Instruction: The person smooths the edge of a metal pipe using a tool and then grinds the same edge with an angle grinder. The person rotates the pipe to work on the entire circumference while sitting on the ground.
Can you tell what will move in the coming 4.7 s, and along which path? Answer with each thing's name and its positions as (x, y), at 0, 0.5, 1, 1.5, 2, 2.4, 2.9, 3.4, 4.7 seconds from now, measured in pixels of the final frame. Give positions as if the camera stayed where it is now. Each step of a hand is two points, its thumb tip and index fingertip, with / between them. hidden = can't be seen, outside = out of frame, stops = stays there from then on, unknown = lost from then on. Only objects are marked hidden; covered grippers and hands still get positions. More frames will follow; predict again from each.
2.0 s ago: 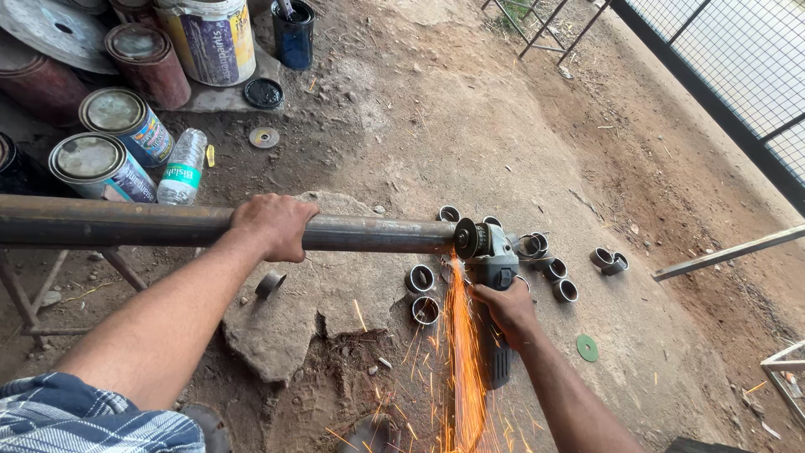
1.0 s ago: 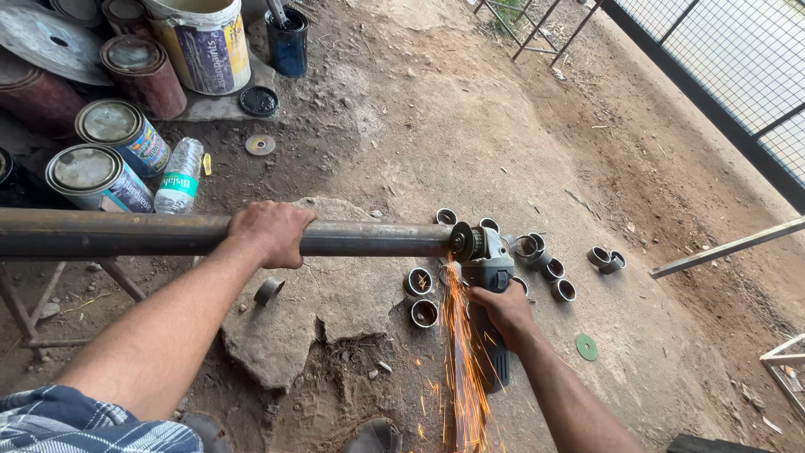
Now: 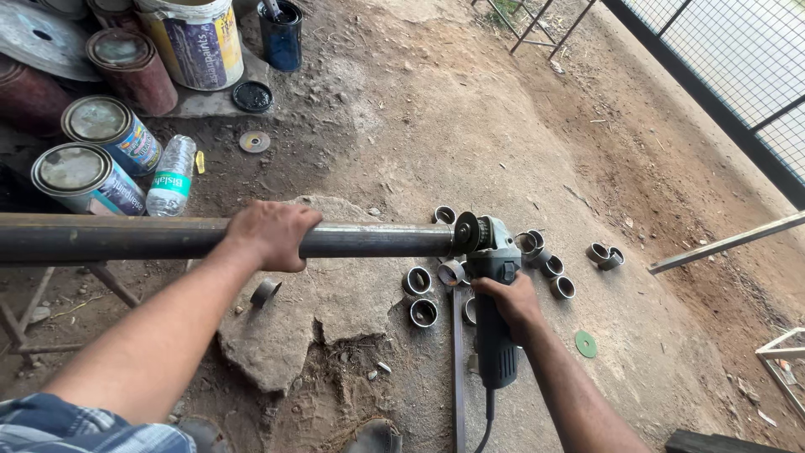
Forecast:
right hand: (473, 285)/(486, 281) (471, 285)/(482, 280) (470, 289)/(484, 284) (467, 289)/(474, 286) (467, 290)/(476, 289) (466, 292)/(475, 294) (467, 291)/(478, 289) (472, 282)/(479, 281) (466, 289)/(476, 288)

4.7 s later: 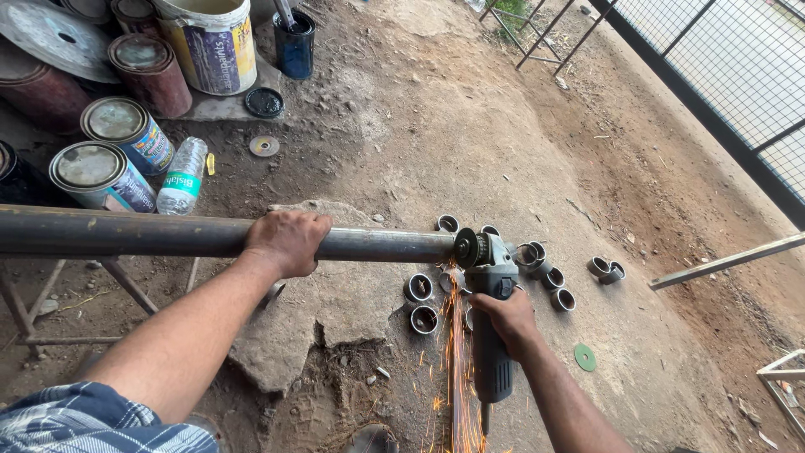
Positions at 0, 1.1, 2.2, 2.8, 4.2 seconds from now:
left hand: (303, 247)/(314, 234) (305, 251)/(314, 234) (302, 250)/(313, 236) (302, 247)/(313, 235) (319, 227)/(321, 225)

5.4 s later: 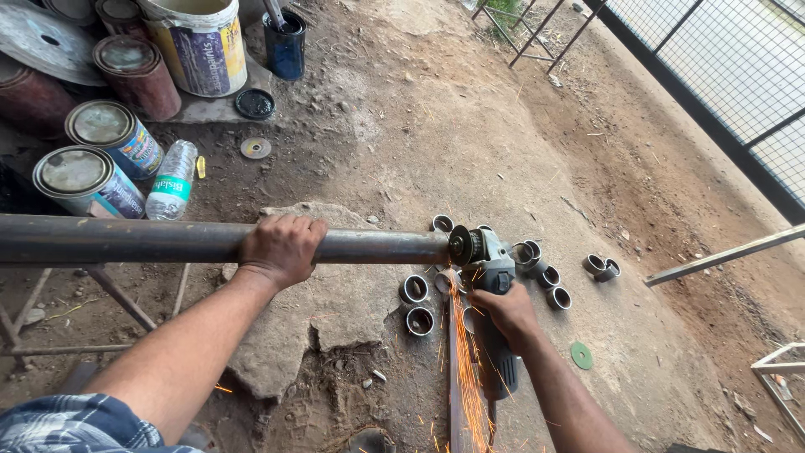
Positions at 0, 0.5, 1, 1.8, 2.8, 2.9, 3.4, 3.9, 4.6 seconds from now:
left hand: (312, 230)/(312, 228) (311, 231)/(315, 224) (310, 232)/(313, 226) (305, 239)/(314, 230) (304, 254)/(314, 237) (305, 259)/(315, 237) (306, 261)/(315, 238) (306, 249)/(310, 234) (307, 234)/(313, 225)

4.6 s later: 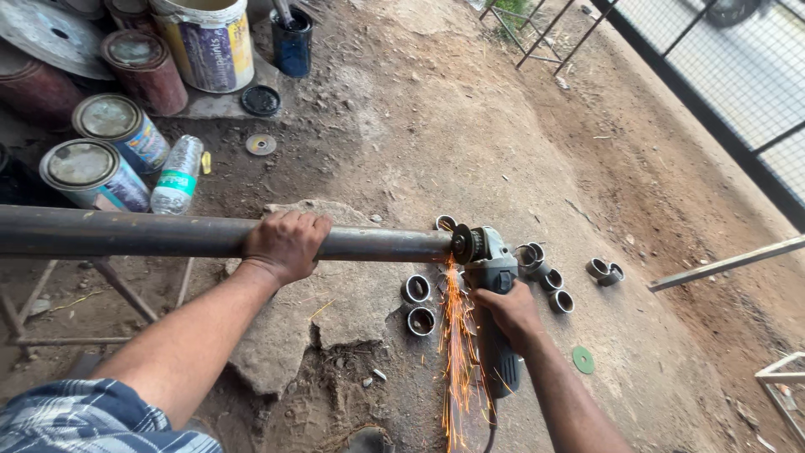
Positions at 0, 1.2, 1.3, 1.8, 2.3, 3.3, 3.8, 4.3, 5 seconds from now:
left hand: (311, 232)/(316, 223) (304, 254)/(312, 239) (304, 255)/(311, 240) (307, 261)/(316, 239) (316, 247)/(324, 234) (315, 235)/(322, 223) (312, 245)/(320, 228) (309, 248)/(317, 234) (314, 255)/(319, 234)

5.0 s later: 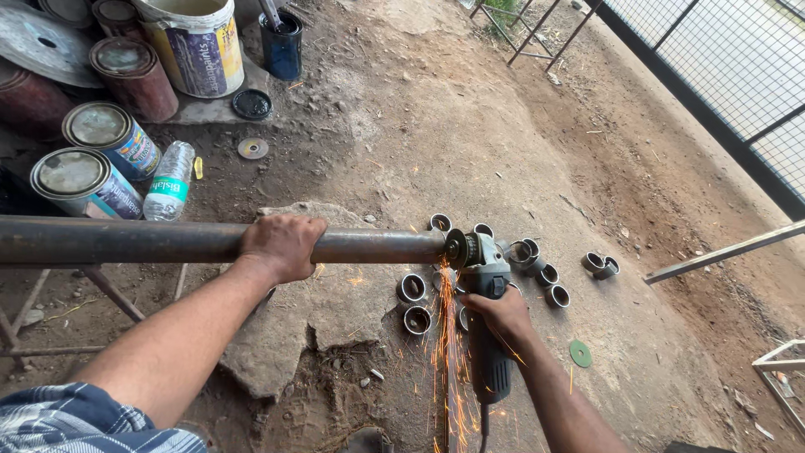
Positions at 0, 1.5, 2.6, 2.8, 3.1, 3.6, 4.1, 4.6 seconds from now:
left hand: (306, 258)/(311, 237) (307, 237)/(316, 236) (313, 235)/(316, 226) (313, 235)/(318, 226) (311, 238)/(317, 225) (311, 242)/(318, 229) (309, 240)/(317, 228) (300, 253)/(311, 243)
right hand: (464, 300)/(477, 300) (474, 287)/(483, 286) (467, 299)/(484, 292) (467, 299)/(484, 293) (467, 300)/(479, 297) (466, 298)/(474, 296) (466, 300)/(478, 300) (472, 294)/(480, 291)

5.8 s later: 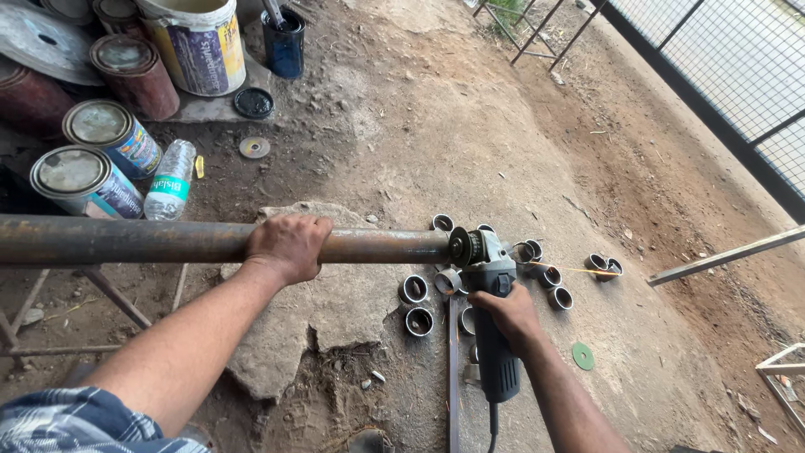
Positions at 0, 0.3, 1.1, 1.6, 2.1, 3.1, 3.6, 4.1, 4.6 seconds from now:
left hand: (308, 246)/(313, 234) (306, 250)/(312, 237) (306, 251)/(311, 236) (309, 255)/(312, 235) (307, 248)/(312, 237) (304, 256)/(312, 239) (310, 269)/(315, 240) (317, 267)/(321, 241) (310, 244)/(320, 240)

